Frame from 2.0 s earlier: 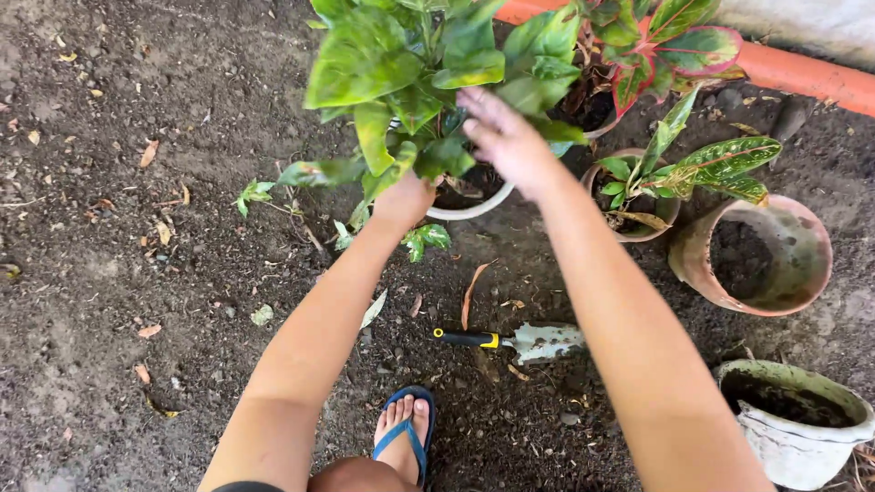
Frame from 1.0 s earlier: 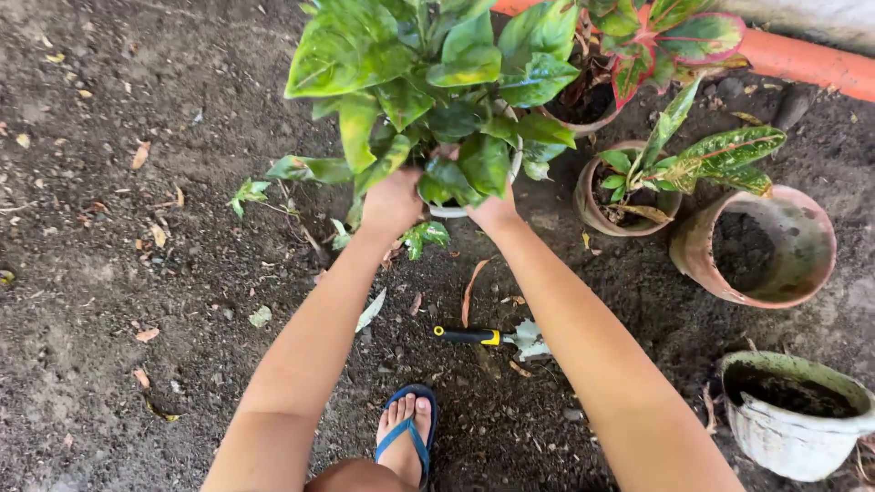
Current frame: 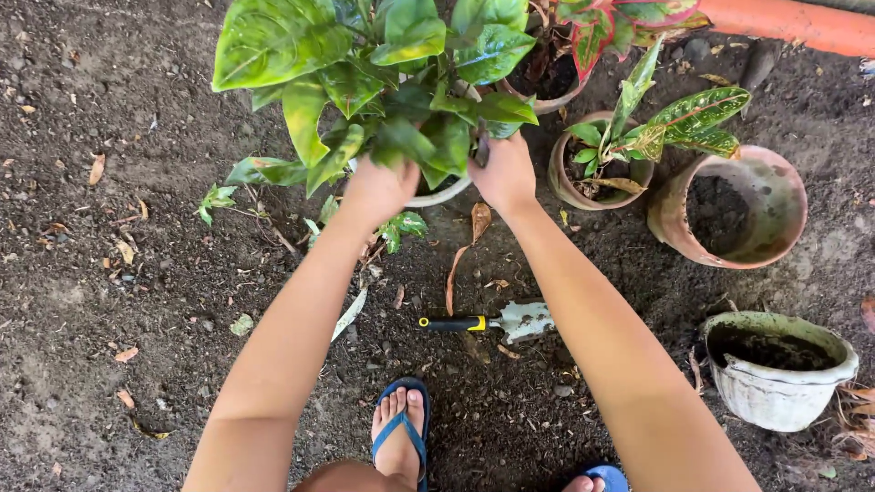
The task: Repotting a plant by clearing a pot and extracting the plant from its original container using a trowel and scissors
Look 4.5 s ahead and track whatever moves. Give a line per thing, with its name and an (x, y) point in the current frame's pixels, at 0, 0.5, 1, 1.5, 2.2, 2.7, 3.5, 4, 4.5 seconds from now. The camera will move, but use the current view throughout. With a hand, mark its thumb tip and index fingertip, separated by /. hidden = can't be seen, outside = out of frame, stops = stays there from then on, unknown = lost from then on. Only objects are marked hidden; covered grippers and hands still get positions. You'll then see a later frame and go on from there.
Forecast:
white plastic pot with reddish inside: (421, 150) (421, 151) (419, 149) (415, 155) (434, 160) (452, 196) (447, 195) (452, 195) (457, 200)
leafy green plant with root ball: (383, 75) (391, 80) (382, 81) (379, 83) (395, 95) (331, 215) (319, 222) (323, 228) (341, 235)
trowel with black and yellow handle: (495, 323) (495, 323) (495, 323) (493, 331) (431, 332) (372, 292) (413, 271) (421, 240) (373, 289)
left hand: (414, 166)/(407, 159) (403, 154)/(411, 143) (426, 200)/(410, 188) (461, 336)/(459, 323) (418, 360)/(403, 340) (359, 318)/(340, 309) (412, 296)/(390, 303) (425, 257)/(399, 272) (333, 339)/(344, 284)
right hand: (467, 162)/(477, 132) (469, 162)/(482, 152) (471, 154)/(502, 128) (469, 167)/(481, 161) (480, 147)/(478, 146) (451, 179)/(445, 148) (435, 182)/(431, 160) (435, 175)/(429, 153) (435, 183)/(434, 163)

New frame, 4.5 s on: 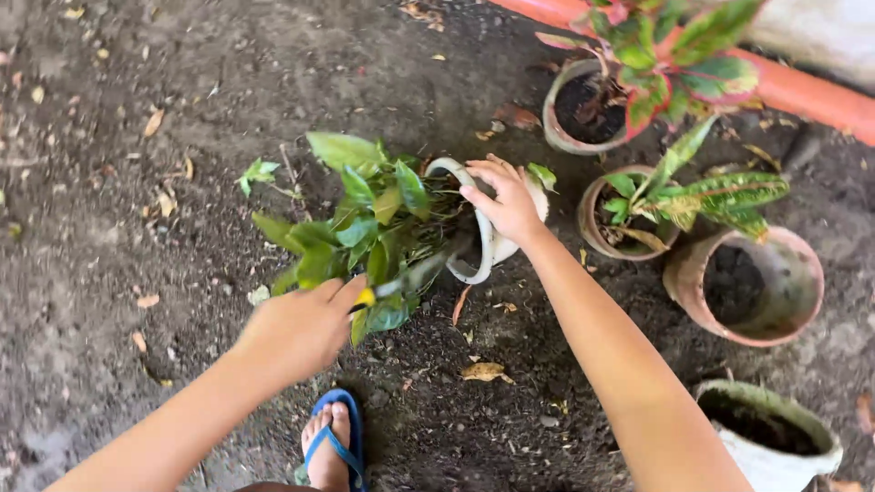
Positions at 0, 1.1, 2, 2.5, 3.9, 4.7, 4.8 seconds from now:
leafy green plant with root ball: (372, 230) (381, 256) (388, 253) (381, 265) (391, 261) (399, 293) (399, 293)
trowel with black and yellow handle: (390, 287) (363, 196) (453, 181) (436, 190) (479, 182) (437, 209) (431, 211)
left hand: (340, 326)/(360, 275) (290, 205)/(342, 178) (411, 199)/(420, 182) (379, 192)/(417, 177) (433, 186)/(440, 172) (389, 218)/(425, 202) (378, 223)/(417, 202)
right hand: (467, 192)/(469, 173) (486, 257)/(477, 198) (490, 246)/(479, 181) (497, 256)/(476, 196) (513, 259)/(506, 193) (513, 270)/(487, 217) (510, 263)/(480, 206)

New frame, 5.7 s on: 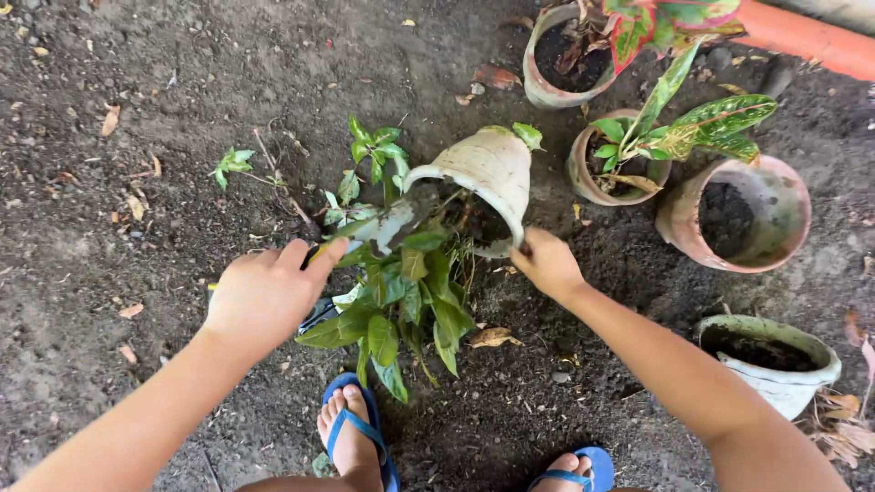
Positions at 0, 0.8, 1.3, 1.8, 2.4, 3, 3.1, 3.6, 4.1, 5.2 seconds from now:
white plastic pot with reddish inside: (474, 187) (435, 155) (411, 147) (402, 131) (412, 149) (416, 139) (414, 139) (423, 135) (422, 140) (481, 161)
leafy green plant with root ball: (403, 287) (444, 274) (393, 272) (351, 245) (404, 266) (406, 269) (404, 268) (395, 257) (428, 267) (429, 257)
trowel with black and yellow handle: (349, 239) (358, 214) (338, 207) (330, 146) (346, 167) (364, 187) (360, 178) (384, 148) (378, 167) (385, 217)
left hand: (306, 280)/(337, 237) (325, 268)/(347, 224) (305, 260)/(326, 213) (301, 188)/(320, 148) (303, 191)/(319, 170) (334, 227)/(358, 184) (325, 215)/(352, 172) (355, 162)/(371, 148) (346, 196)/(357, 174) (368, 257)/(377, 218)
right hand: (509, 252)/(520, 247) (464, 189)/(432, 148) (411, 174)/(369, 144) (361, 140)/(342, 124) (426, 184)/(396, 154) (454, 194)/(428, 133) (455, 187)/(421, 132) (452, 187)/(414, 130) (469, 181)/(430, 134) (473, 99)/(468, 98)

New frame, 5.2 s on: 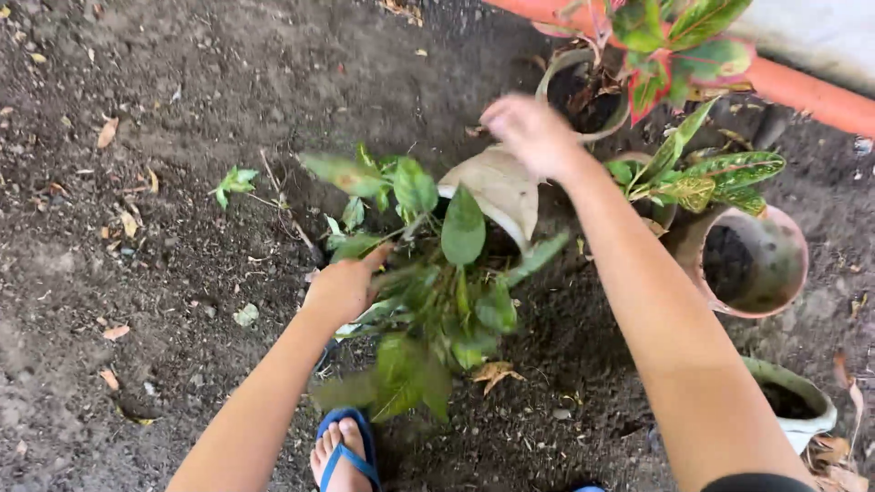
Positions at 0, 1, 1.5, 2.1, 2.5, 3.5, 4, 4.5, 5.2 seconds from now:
white plastic pot with reddish inside: (492, 195) (472, 198) (486, 206) (472, 183) (474, 174) (473, 183) (471, 186) (458, 130) (444, 126)
leafy green plant with root ball: (437, 287) (426, 302) (423, 297) (414, 264) (406, 261) (423, 288) (377, 287) (292, 265) (499, 190)
trowel with black and yellow handle: (396, 246) (391, 229) (395, 234) (274, 267) (219, 286) stops
left hand: (375, 285)/(385, 246) (371, 272)/(382, 242) (369, 271)/(385, 242) (263, 304)/(260, 275) (437, 177)/(423, 183) (466, 246)/(437, 215) (421, 275)/(401, 240) (369, 323)/(377, 293) (519, 253)/(516, 252)
right hand: (488, 137)/(483, 135) (474, 151)/(467, 123) (491, 158)/(500, 137) (483, 209)/(485, 150) (474, 200)/(467, 140) (507, 211)/(497, 153) (501, 212)/(502, 145) (506, 174)/(530, 154) (588, 283)/(568, 272)

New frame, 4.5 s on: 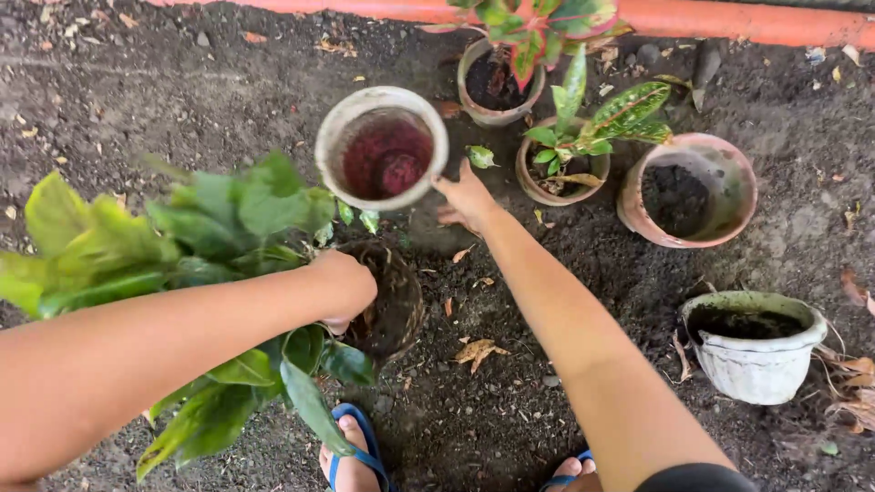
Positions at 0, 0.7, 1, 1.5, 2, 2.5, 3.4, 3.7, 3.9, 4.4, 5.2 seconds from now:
white plastic pot with reddish inside: (381, 148) (365, 141) stops
leafy green plant with root ball: (253, 294) (445, 190) (463, 184) (451, 196) (464, 191) (461, 199) (414, 216) (403, 219) (411, 220) (399, 228) (416, 204)
black-handled scissors: (313, 345) (313, 345) (313, 345) (313, 345) (313, 345) (313, 345) (313, 345) (313, 345) (313, 345) (298, 355) (533, 334)
left hand: (331, 330)/(337, 304) (469, 243)/(469, 243) (508, 222)/(507, 217) (446, 290)/(422, 262) (487, 292)/(435, 250) (488, 299)/(440, 271) (488, 314)/(455, 292) (479, 311)/(434, 295) (452, 323)/(430, 295) (273, 378)/(270, 351) (493, 359)/(491, 315)
right hand: (434, 175)/(459, 153) (532, 255)/(524, 250) (512, 232)/(520, 239) (520, 243)/(523, 247) (503, 295)/(519, 249) (512, 298)/(527, 256) (513, 299)/(519, 235) (497, 289)/(507, 238) (512, 292)/(509, 245) (507, 293)/(510, 250) (582, 290)/(590, 279)

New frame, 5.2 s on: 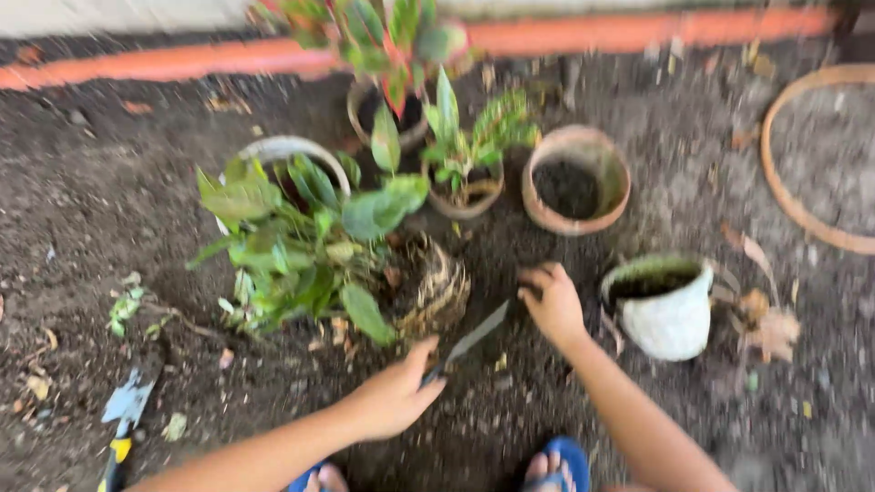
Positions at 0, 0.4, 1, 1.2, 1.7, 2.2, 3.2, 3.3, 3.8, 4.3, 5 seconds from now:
leafy green plant with root ball: (342, 253) (342, 253) (342, 253) (342, 253) (361, 252) (353, 250) (349, 254) (349, 255) (350, 260) (373, 247) (357, 250)
black-handled scissors: (454, 353) (513, 286) (504, 324) (491, 348) (494, 336) (494, 335) (475, 334) (478, 334) (468, 284) (509, 292) (503, 300)
left hand: (440, 383)/(432, 341) (518, 349)/(495, 297) (379, 303)/(354, 293) (363, 290)/(351, 288) (447, 286)/(441, 251) (443, 287)/(438, 252) (440, 303)/(434, 271) (437, 308)/(434, 274) (432, 327)/(446, 306) (430, 323)/(420, 285) (439, 338)/(432, 290)
right hand: (519, 295)/(524, 284) (515, 321)/(506, 310) (514, 349)/(512, 361) (518, 352)/(503, 389) (514, 335)/(497, 367) (512, 339)/(505, 385) (486, 346)/(477, 376) (504, 341)/(484, 385) (479, 280)/(470, 318) (512, 326)/(528, 319) (456, 313)/(434, 270)

